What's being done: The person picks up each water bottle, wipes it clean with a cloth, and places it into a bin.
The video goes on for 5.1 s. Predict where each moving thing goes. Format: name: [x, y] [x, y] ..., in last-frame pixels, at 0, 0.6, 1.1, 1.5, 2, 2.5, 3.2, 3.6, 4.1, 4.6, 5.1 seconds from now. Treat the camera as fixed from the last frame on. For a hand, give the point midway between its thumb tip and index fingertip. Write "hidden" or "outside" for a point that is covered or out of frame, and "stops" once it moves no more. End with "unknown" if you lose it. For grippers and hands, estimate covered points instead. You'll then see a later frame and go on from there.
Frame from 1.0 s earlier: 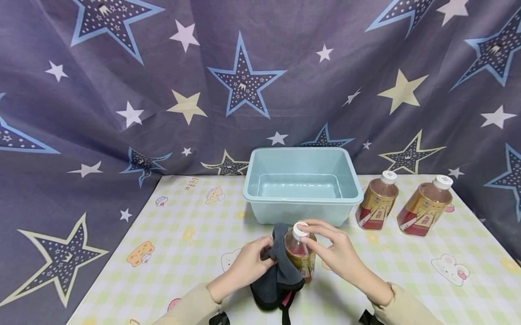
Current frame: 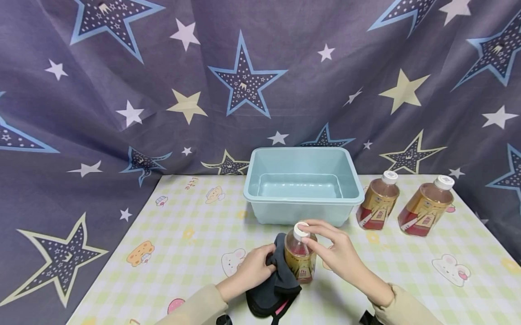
dark gray cleaning cloth: [273, 285] [273, 286] [270, 283] [264, 281] [264, 281] [264, 282] [264, 282] [264, 281] [266, 268] [272, 266] [274, 271]
left hand: [269, 261] [269, 262] [267, 260] [260, 259] [259, 260] [259, 260] [259, 260] [259, 259] [259, 248] [265, 245] [266, 251]

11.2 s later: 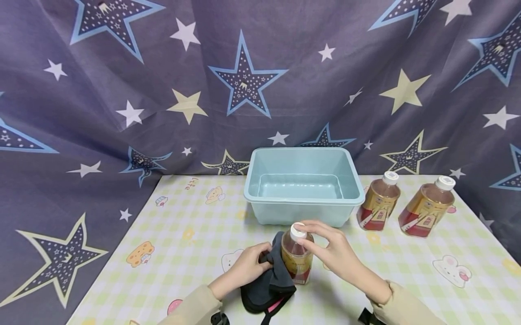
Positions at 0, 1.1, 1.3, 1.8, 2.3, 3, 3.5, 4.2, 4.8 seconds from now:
white-capped tea bottle: [297, 255] [297, 233] [295, 222] [285, 192] [275, 165] [270, 167] [269, 177] [271, 184] [272, 186]
right hand: [291, 234] [290, 205] [289, 195] [279, 159] [267, 130] [259, 137] [258, 152] [261, 166] [262, 170]

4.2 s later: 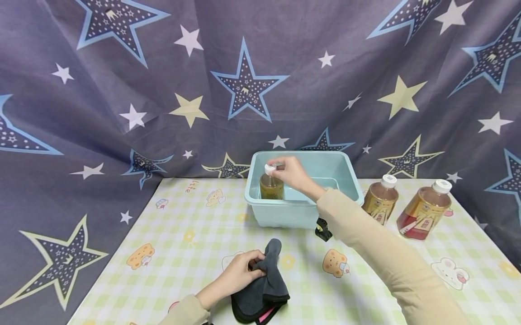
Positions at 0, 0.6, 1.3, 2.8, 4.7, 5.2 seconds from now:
white-capped tea bottle: [379, 203] [379, 203] [379, 203] [379, 203] [378, 212] [375, 220]
right hand: [262, 169] [263, 173] [265, 172] [354, 171] [376, 184] [373, 192]

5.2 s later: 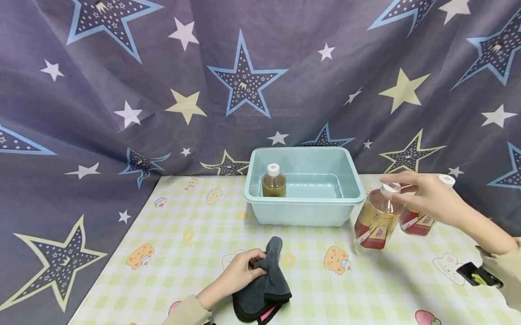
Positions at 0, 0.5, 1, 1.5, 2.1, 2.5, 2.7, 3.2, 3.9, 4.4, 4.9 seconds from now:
dark gray cleaning cloth: [264, 288] [263, 288] [264, 288] [264, 288] [264, 284] [267, 277] [269, 273] [281, 265] [285, 263] [283, 270] [279, 274]
white-capped tea bottle: [378, 218] [351, 231] [328, 241] [314, 248] [308, 254] stops
left hand: [262, 265] [262, 265] [263, 265] [263, 265] [263, 261] [264, 254] [265, 250] [275, 242] [278, 243] [275, 250] [273, 253]
right hand: [376, 189] [350, 200] [323, 211] [305, 221] [299, 227] stops

